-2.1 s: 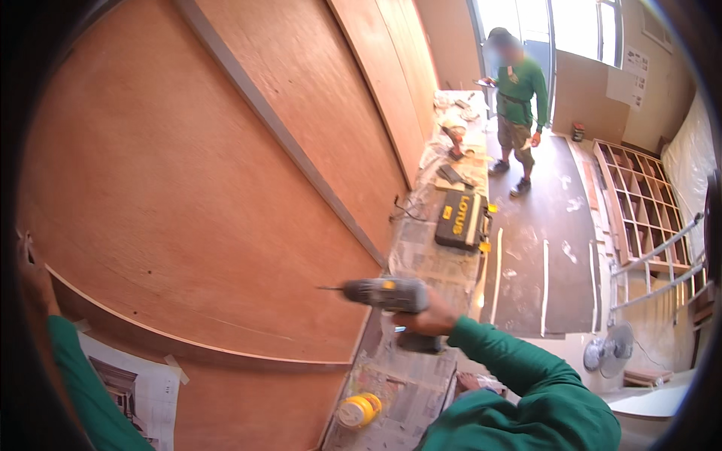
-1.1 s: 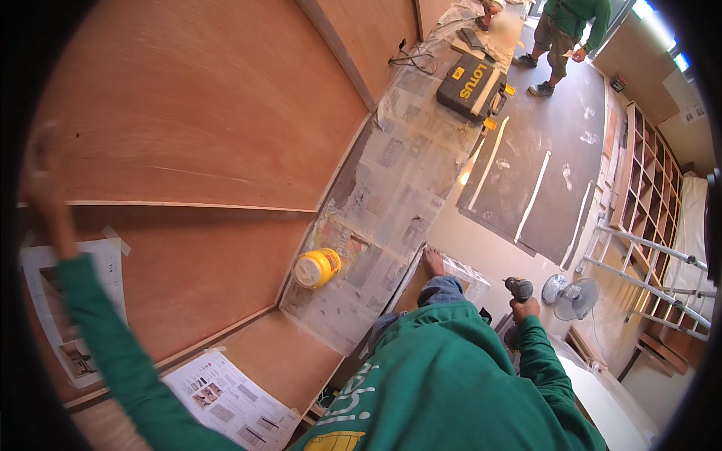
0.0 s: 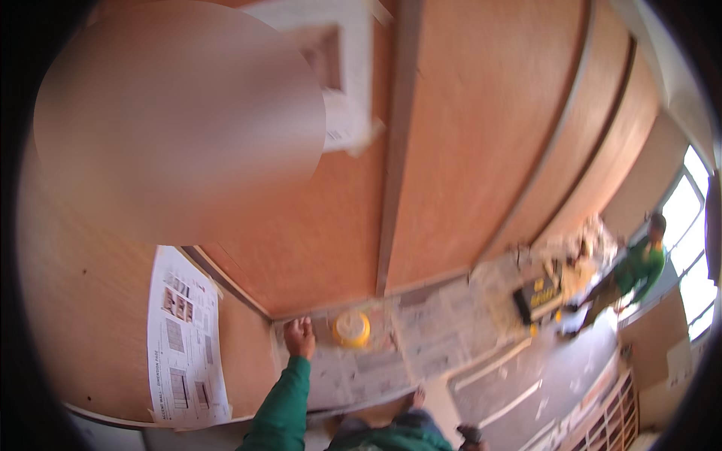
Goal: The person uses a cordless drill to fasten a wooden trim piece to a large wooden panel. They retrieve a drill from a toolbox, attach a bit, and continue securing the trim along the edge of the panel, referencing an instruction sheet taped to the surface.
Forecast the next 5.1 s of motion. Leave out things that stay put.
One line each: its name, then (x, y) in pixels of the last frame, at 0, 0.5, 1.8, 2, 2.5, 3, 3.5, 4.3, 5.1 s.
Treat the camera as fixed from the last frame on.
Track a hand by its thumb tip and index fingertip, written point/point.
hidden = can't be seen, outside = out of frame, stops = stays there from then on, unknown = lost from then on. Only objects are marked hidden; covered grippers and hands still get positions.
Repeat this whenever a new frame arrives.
gray and yellow cordless drill: (470, 435) hidden hidden hidden hidden outside outside outside hidden
left hand: (305, 322)/(303, 323) (265, 249)/(264, 248) (256, 128)/(243, 119) (242, 130)/(231, 126) (248, 129)/(239, 128) (244, 129)/(237, 130) (242, 129)/(237, 128) (239, 129)/(234, 129) (243, 123)/(233, 125)
right hand: (464, 428)/(459, 426) (464, 398)/(464, 400) unknown

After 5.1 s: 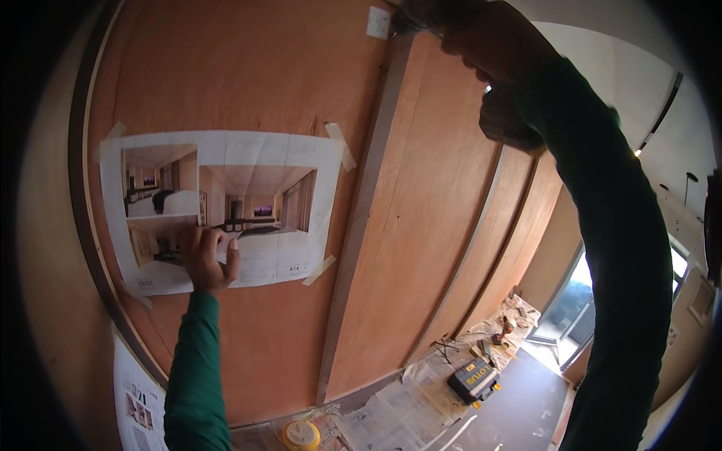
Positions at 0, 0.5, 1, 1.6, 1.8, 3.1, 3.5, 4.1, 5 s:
gray and yellow cordless drill: (440, 14) (624, 310) (606, 379) outside outside outside outside outside (325, 439)
small yellow bucket with white lid: (301, 435) (301, 435) (301, 435) (301, 435) (301, 435) (300, 436) outside outside outside
left hand: (231, 241)/(221, 241) (373, 76)/(373, 59) (375, 63)/(363, 66) (367, 423)/(363, 429) (371, 448)/(363, 449) (295, 438)/(294, 444) outside outside (331, 438)/(314, 438)
right hand: (454, 41)/(469, 55) (616, 323)/(618, 321) (587, 396)/(589, 399) outside outside outside outside outside outside/(335, 440)

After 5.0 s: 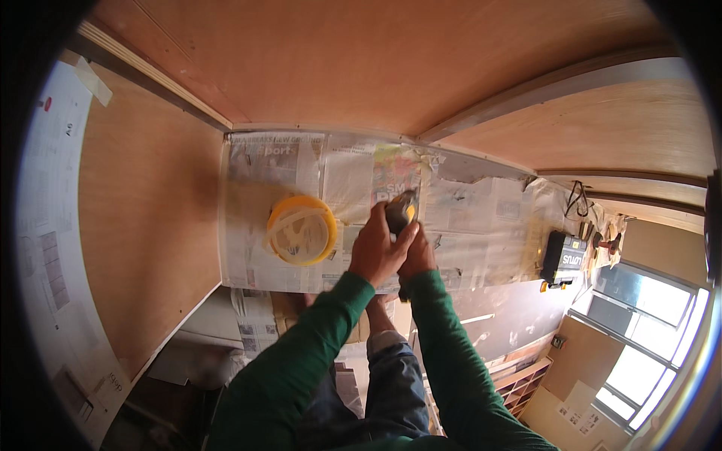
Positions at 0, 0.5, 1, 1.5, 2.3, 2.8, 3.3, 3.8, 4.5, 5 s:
gray and yellow cordless drill: (400, 212) (385, 170) (381, 149) (378, 146) (385, 145) (378, 155) (380, 143) (378, 144) (381, 143) (391, 159)
left hand: (415, 226)/(385, 203) (393, 180)/(372, 166) (384, 149)/(361, 149) (378, 145)/(367, 154) (383, 140)/(367, 155) (376, 157)/(361, 169) (373, 143)/(367, 157) (376, 148)/(361, 163) (376, 142)/(366, 150) (395, 164)/(379, 170)
right hand: (387, 242)/(409, 218) (367, 201)/(385, 188) (362, 177)/(387, 170) (358, 172)/(385, 166) (372, 164)/(389, 165) (361, 176)/(389, 173) (371, 155)/(383, 160) (368, 162)/(381, 165) (364, 158)/(381, 160) (383, 182)/(402, 182)

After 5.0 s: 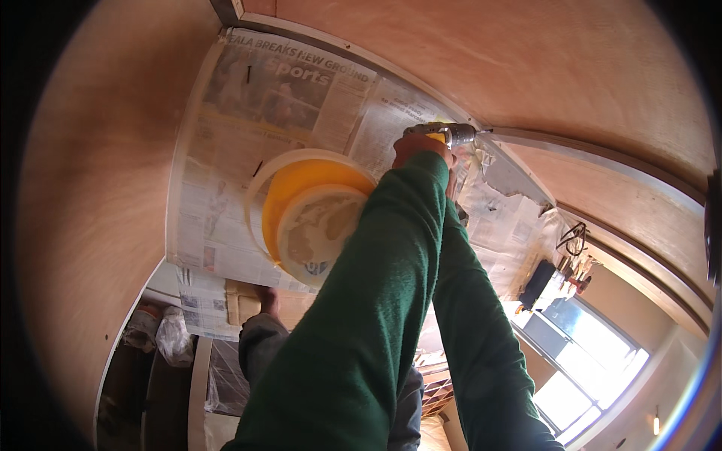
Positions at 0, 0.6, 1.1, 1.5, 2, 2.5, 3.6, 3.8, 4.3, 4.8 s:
gray and yellow cordless drill: (438, 135) (434, 132) (433, 127) (430, 126) (421, 125) (426, 295) (414, 313) (446, 331) hidden hidden
left hand: (446, 145)/(415, 143) (445, 144)/(415, 146) (438, 142)/(408, 135) (434, 139)/(405, 139) (419, 133)/(392, 130) (460, 125)/(450, 113) (481, 152)/(461, 139) (550, 232)/(533, 206) unknown
right hand: (420, 162)/(437, 166) (426, 147)/(433, 157) (414, 143)/(425, 149) (409, 140)/(422, 147) (386, 153)/(412, 153) (399, 309)/(411, 291) (396, 324)/(404, 312) (425, 349)/(440, 328) unknown

